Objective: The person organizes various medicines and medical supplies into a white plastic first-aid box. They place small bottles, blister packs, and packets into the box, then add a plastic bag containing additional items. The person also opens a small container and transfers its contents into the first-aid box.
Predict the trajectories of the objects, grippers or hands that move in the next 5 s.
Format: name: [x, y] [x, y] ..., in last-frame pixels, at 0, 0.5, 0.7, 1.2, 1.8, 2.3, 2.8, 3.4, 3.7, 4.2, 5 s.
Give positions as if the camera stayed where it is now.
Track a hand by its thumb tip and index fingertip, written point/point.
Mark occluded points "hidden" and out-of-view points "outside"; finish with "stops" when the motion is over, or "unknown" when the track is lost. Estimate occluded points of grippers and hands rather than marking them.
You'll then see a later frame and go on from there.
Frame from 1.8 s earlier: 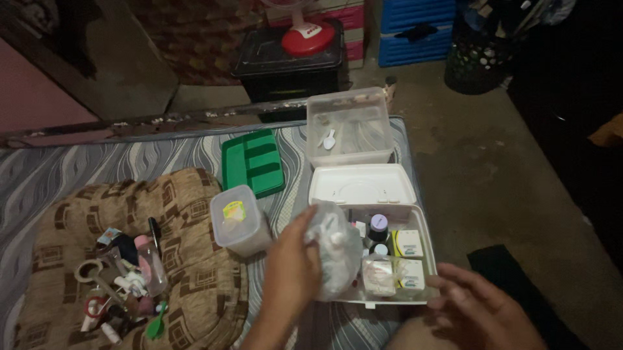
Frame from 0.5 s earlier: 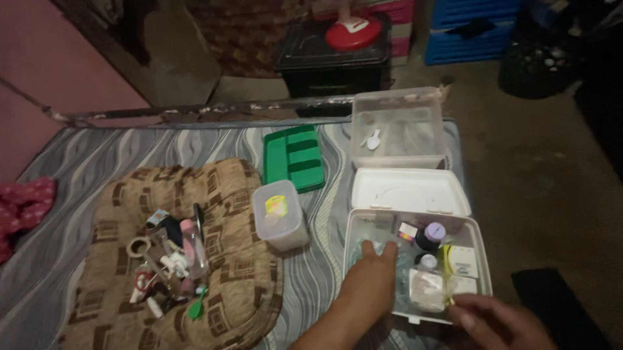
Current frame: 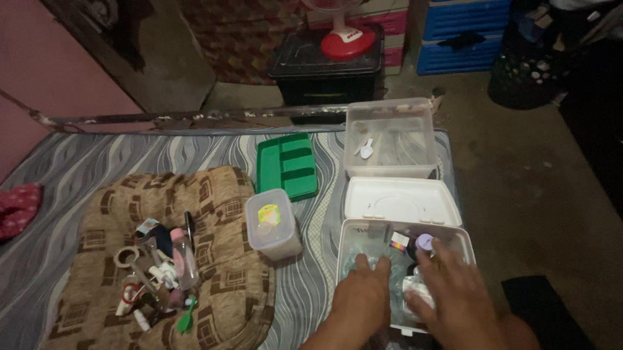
crumpled plastic bag of supplies: [356, 261] [362, 261] [374, 284] stops
small clear plastic container: [276, 235] [276, 235] [276, 235] [278, 218] [349, 213] [398, 257] [421, 301] outside outside outside outside
clear lid with yellow label: [270, 218] [270, 218] [270, 218] [276, 206] [322, 179] [374, 198] [412, 259] [456, 335] outside outside outside
small clear measuring cup: [265, 228] [265, 228] [265, 228] [274, 213] [289, 187] [326, 198] [369, 252] hidden hidden hidden [404, 259]
left hand: [379, 302]/[380, 265] [383, 305]/[385, 256] [369, 283]/[348, 226] [306, 221]/[261, 200] [313, 220]/[301, 165] [345, 240]/[343, 171] [392, 317]/[388, 229] outside/[438, 328] outside/[422, 332] outside/[357, 341] outside/[407, 334]
right hand: [409, 296]/[419, 252] [406, 297]/[415, 257] [407, 297]/[416, 259] [410, 291]/[419, 253] [412, 290]/[420, 252] [411, 301]/[423, 260] [439, 299]/[437, 259] outside/[468, 324] outside/[452, 341] outside/[410, 320] outside/[442, 346]

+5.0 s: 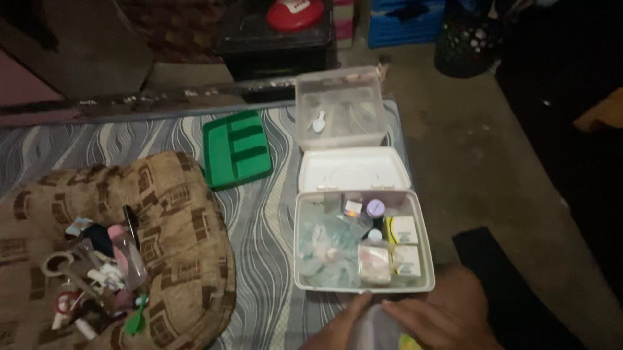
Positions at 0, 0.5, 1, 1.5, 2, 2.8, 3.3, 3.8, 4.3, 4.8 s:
small clear plastic container: [378, 336] outside [405, 345] [408, 341] outside outside [421, 347] [419, 345] [405, 336] [309, 323]
clear lid with yellow label: [397, 336] [408, 339] [403, 325] [406, 321] [423, 349] [414, 337] [424, 330] outside [517, 312] [417, 259]
clear bag of blue foil packets: hidden hidden hidden hidden hidden hidden hidden hidden [395, 327] [315, 313]
left hand: [363, 333]/[367, 294] outside/[380, 293] [360, 319]/[355, 303] [369, 314]/[355, 316] outside/[367, 331] [366, 341]/[365, 345] [396, 329]/[390, 318] outside/[382, 292] outside/[386, 275] [268, 316]/[267, 262]
right hand: [412, 327]/[398, 300] [441, 344]/[434, 290] [435, 326]/[437, 309] [434, 321]/[437, 307] [452, 342]/[450, 304] [395, 273]/[410, 297] [422, 273]/[437, 303] [450, 306]/[464, 314] [516, 284]/[523, 284] [451, 261]/[452, 263]

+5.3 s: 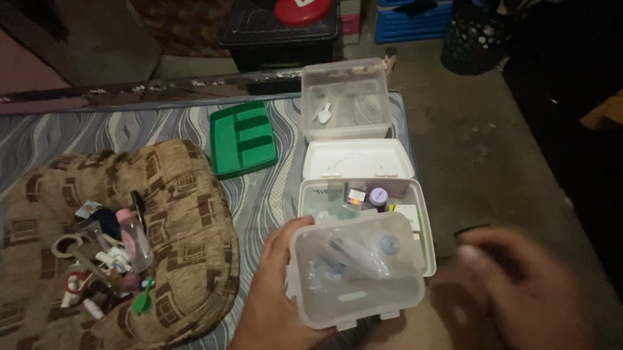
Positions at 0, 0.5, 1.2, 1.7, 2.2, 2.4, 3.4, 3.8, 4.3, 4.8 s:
small clear plastic container: [356, 270] [410, 297] [440, 306] [449, 310] [445, 311] [446, 310] [446, 310] [446, 311] [447, 312] [427, 314]
clear bag of blue foil packets: [349, 261] [398, 287] [434, 296] [442, 293] [448, 299] [448, 299] [448, 299] [448, 301] [449, 302] [461, 319]
left hand: [354, 312]/[310, 220] [384, 340]/[361, 238] outside/[380, 247] outside/[383, 249] outside/[379, 256] outside/[381, 256] outside/[375, 255] outside/[376, 258] outside/[376, 255] outside/[398, 257]
right hand: [464, 264]/[464, 254] [416, 297]/[422, 264] [473, 299]/[479, 292] [494, 280]/[480, 275] [483, 275]/[470, 282] [481, 273]/[468, 282] [483, 276]/[470, 282] [483, 276]/[470, 285] [484, 277]/[470, 285] [502, 315]/[487, 314]

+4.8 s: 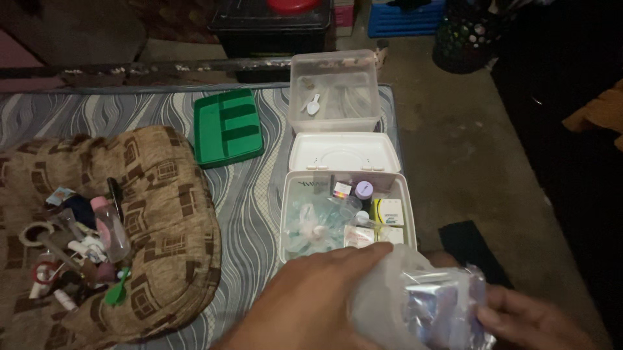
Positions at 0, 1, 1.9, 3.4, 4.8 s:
small clear plastic container: [409, 301] [396, 219] [380, 225] [394, 228] [385, 235]
clear bag of blue foil packets: [443, 307] [393, 203] [378, 219] [389, 227] [378, 243]
left hand: outside/[382, 245] [385, 267]/[356, 180] [381, 265]/[352, 190] [381, 266]/[363, 192] [373, 277]/[350, 193]
right hand: [481, 304]/[467, 303] [431, 193]/[422, 196] [405, 209]/[409, 198] [451, 221]/[441, 200] [400, 251]/[402, 235]

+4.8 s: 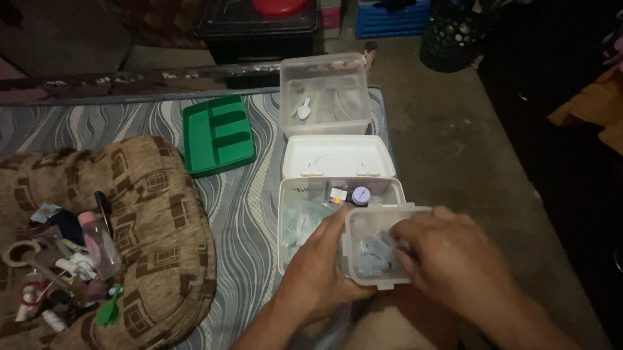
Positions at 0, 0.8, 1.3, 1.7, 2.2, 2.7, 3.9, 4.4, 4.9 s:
clear bag of blue foil packets: [378, 253] [413, 218] [434, 240] [442, 263] [439, 264] [430, 256] [385, 249] [370, 258] [381, 243]
left hand: [374, 289]/[348, 203] [379, 287]/[349, 204] [374, 292]/[354, 217] [370, 286]/[360, 223] [369, 290]/[351, 216] [363, 286]/[354, 220] [364, 267]/[348, 204] [372, 281]/[347, 205] [339, 265]/[344, 202]
right hand: [400, 260]/[402, 244] [464, 223]/[464, 216] [510, 248]/[482, 228] [513, 281]/[502, 262] [510, 288]/[497, 266] [498, 274]/[492, 258] [450, 235]/[446, 221] [396, 261]/[377, 241] [345, 323]/[333, 299]

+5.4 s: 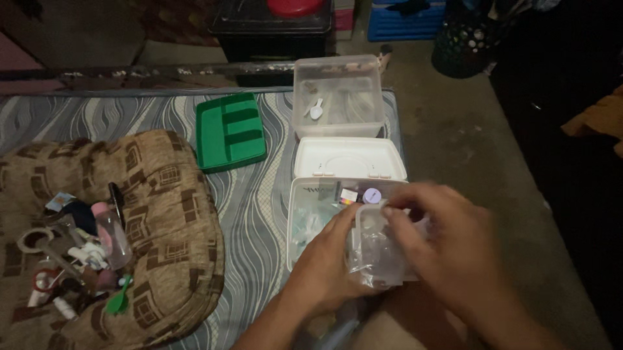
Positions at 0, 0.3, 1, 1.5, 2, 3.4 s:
small clear plastic container: [394, 244] [397, 241] [415, 246] [415, 246] [415, 246] [401, 247]
clear lid with yellow label: [329, 327] [329, 327] [329, 327] [286, 324] [390, 313] [411, 238]
clear bag of blue foil packets: [380, 251] [361, 266] [412, 245] [412, 245] [412, 245] hidden
left hand: [382, 286]/[357, 201] [381, 283]/[356, 196] [310, 284]/[282, 261] [328, 313]/[315, 275] [356, 269]/[370, 238] [397, 300]/[362, 205]
right hand: [389, 222]/[391, 206] [367, 237]/[367, 222] [469, 286]/[473, 259] [460, 297]/[459, 274] [424, 304]/[419, 274] [407, 295]/[411, 216]

